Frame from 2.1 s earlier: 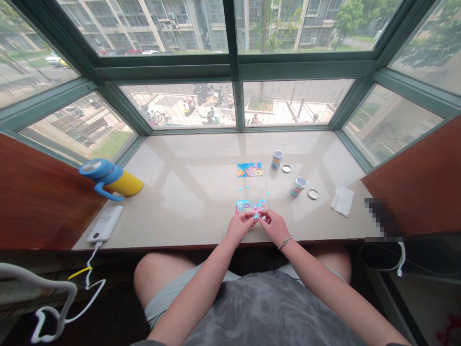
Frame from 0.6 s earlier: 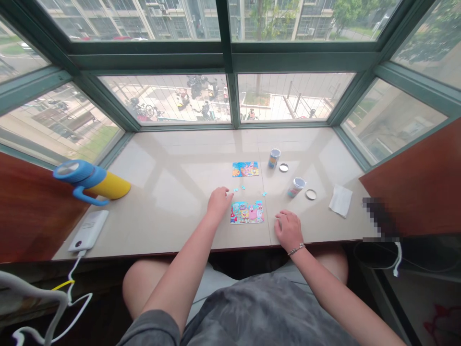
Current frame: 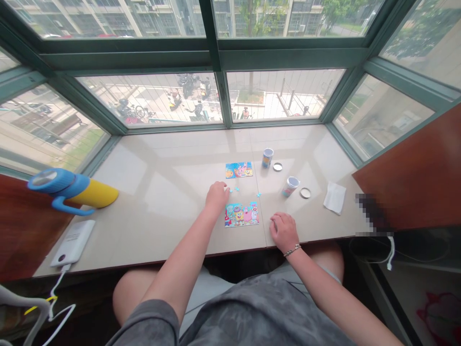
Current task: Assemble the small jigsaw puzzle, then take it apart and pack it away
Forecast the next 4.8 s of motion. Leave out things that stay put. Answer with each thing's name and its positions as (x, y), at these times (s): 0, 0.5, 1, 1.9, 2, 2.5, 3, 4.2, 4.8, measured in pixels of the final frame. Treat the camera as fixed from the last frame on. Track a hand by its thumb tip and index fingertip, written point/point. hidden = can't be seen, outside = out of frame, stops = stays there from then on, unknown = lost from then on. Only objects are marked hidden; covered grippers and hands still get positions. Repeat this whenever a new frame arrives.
small blue puzzle piece: (228, 190) (233, 191) (249, 201) (247, 204) (247, 204) hidden hidden hidden hidden
small blue puzzle piece: hidden hidden (217, 205) (217, 205) (217, 205) (217, 205) (216, 207) (245, 203) (246, 203)
left hand: (228, 189)/(228, 187) (233, 191)/(231, 190) (250, 203)/(252, 203) (247, 205)/(249, 205) (248, 205)/(249, 205) (214, 200)/(216, 200) (217, 207)/(216, 206) (244, 204)/(248, 204) (245, 205)/(250, 204)

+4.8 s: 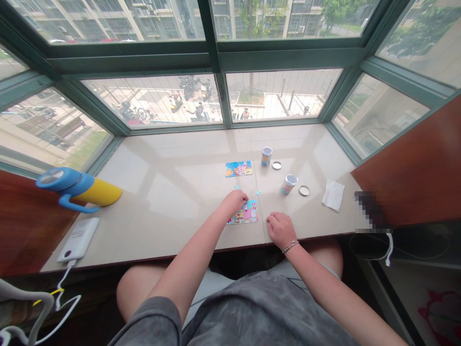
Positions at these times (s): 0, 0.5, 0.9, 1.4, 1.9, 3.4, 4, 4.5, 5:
small blue puzzle piece: (237, 187) (237, 187) (237, 187) (237, 187) (237, 189) (224, 196) (224, 198) (231, 213) (233, 214)
left hand: (244, 202)/(248, 202) (244, 204)/(248, 204) (245, 207)/(248, 210) (247, 210)/(249, 207) (239, 198)/(243, 194) (218, 193)/(219, 193) (224, 200)/(222, 200) (228, 213)/(234, 215) (232, 214)/(236, 217)

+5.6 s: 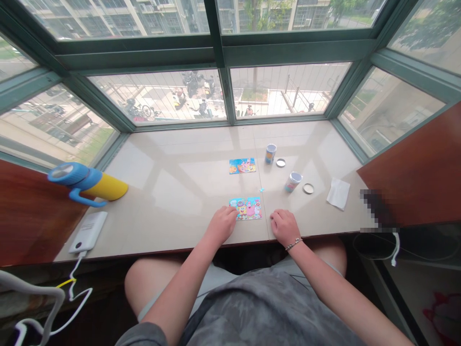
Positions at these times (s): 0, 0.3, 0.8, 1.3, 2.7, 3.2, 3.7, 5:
left hand: (234, 217)/(241, 214) (236, 228)/(238, 218) stops
right hand: (276, 220)/(272, 220) (276, 220)/(272, 219) (247, 229)/(239, 218) (241, 229)/(235, 220) (242, 225)/(234, 219) (240, 225)/(232, 219) (239, 224)/(233, 219) (260, 191)/(263, 189)

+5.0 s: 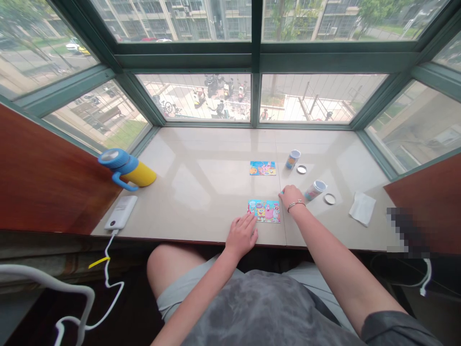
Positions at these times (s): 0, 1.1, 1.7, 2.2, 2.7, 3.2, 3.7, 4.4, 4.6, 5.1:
small blue puzzle piece: (281, 194) (265, 202) hidden hidden hidden hidden hidden hidden hidden hidden
right hand: (281, 194)/(284, 193) (266, 203)/(267, 202) (281, 203)/(280, 204) (295, 233)/(292, 233) (284, 241)/(279, 230) (274, 240)/(271, 223) (271, 233)/(270, 219) unknown

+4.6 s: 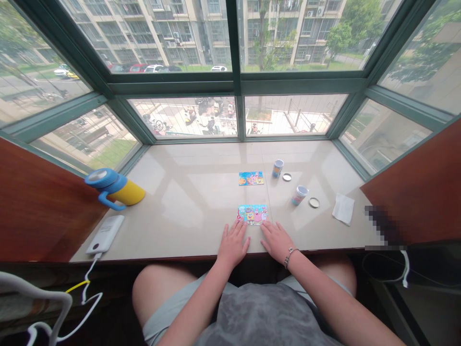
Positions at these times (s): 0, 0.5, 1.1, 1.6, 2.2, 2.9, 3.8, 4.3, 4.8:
light blue cartoon jigsaw puzzle: (252, 214) (252, 214) (253, 214) (252, 201) stops
small blue and pink can: (300, 195) (300, 195) (300, 195) (300, 195) (297, 196) (281, 187) stops
right hand: (263, 241)/(260, 226) (265, 241)/(261, 226) (265, 239)/(260, 225) (261, 218)/(260, 209) (296, 192)/(305, 181) (299, 188)/(308, 186) (285, 206)/(282, 199) (250, 251)/(243, 245) (261, 266)/(254, 264)

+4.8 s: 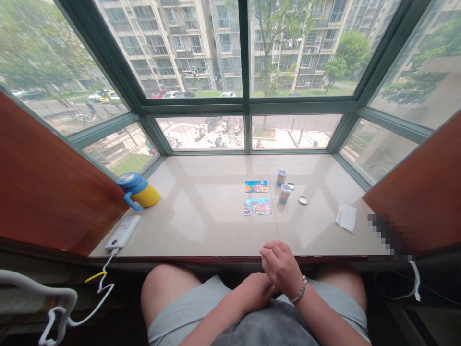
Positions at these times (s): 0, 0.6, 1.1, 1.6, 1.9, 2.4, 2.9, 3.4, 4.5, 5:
left hand: (276, 293)/(280, 295) (263, 311)/(260, 311) (257, 315)/(250, 313) (255, 314)/(250, 314) (256, 309)/(254, 311) (261, 268)/(260, 274) (247, 221)/(247, 215) (245, 220)/(243, 213) (238, 219)/(241, 214) (239, 219)/(241, 214)
right hand: (266, 257)/(260, 255) (268, 302)/(269, 303) (269, 312)/(271, 310) (268, 307)/(268, 307) (261, 293)/(260, 294) (276, 237)/(273, 237) (277, 232)/(274, 230) (260, 224)/(262, 214) (258, 228)/(257, 219) (259, 228)/(256, 219)

